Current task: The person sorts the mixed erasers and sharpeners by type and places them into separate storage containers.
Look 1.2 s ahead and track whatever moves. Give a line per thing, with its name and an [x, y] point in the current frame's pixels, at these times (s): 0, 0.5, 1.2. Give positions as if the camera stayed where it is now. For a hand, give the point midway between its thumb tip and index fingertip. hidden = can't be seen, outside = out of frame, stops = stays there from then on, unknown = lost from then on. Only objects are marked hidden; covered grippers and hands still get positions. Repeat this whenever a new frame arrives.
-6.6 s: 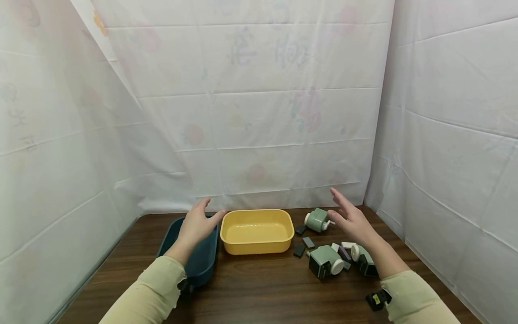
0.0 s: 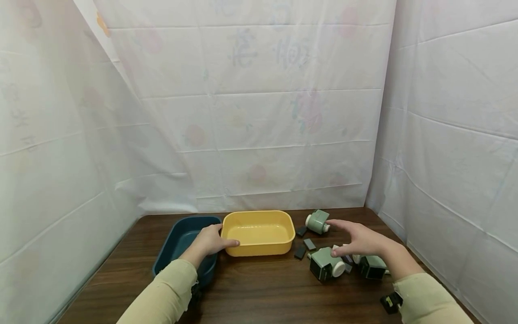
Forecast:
right hand: [323, 237] [322, 244] [318, 253]

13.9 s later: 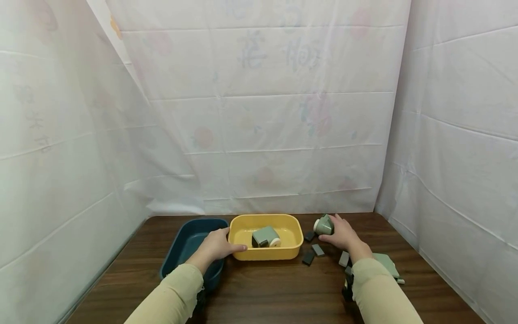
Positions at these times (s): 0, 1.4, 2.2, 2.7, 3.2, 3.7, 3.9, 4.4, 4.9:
green crank pencil sharpener: [325, 226] [329, 232] [329, 232] [328, 231] [329, 231] [329, 227] [329, 224] [327, 220] [321, 216]
right hand: [318, 227] [323, 228] [323, 231] [323, 231] [323, 230] [324, 226] [324, 225] [321, 220] [314, 217]

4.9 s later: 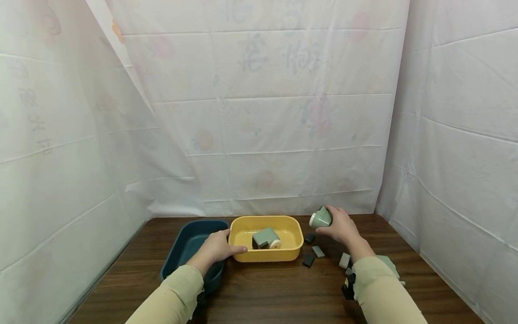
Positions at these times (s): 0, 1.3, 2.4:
green crank pencil sharpener: [321, 218] [293, 215] hidden
right hand: [314, 219] [286, 215] unknown

